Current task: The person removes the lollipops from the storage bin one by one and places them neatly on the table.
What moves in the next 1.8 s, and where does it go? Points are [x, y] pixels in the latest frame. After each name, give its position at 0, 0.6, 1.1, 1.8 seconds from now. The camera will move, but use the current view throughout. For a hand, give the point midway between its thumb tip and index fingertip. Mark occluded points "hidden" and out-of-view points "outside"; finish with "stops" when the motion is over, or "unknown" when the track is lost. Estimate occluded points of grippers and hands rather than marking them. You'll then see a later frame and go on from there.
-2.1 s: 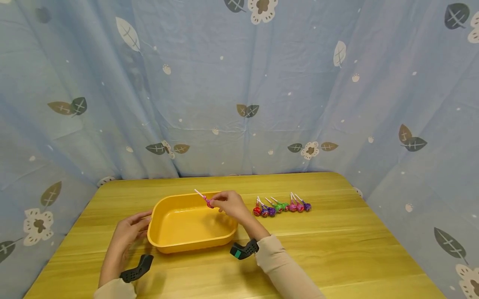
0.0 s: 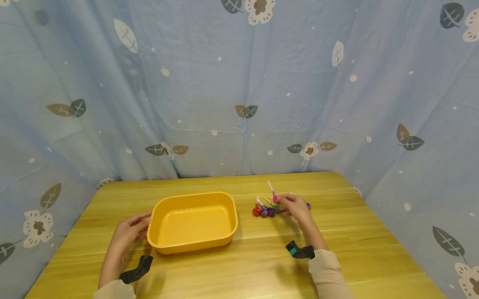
pink lollipop: [275, 195] [293, 195] [310, 197] [313, 202]
right hand: [276, 197] [295, 198] [312, 200] [314, 206]

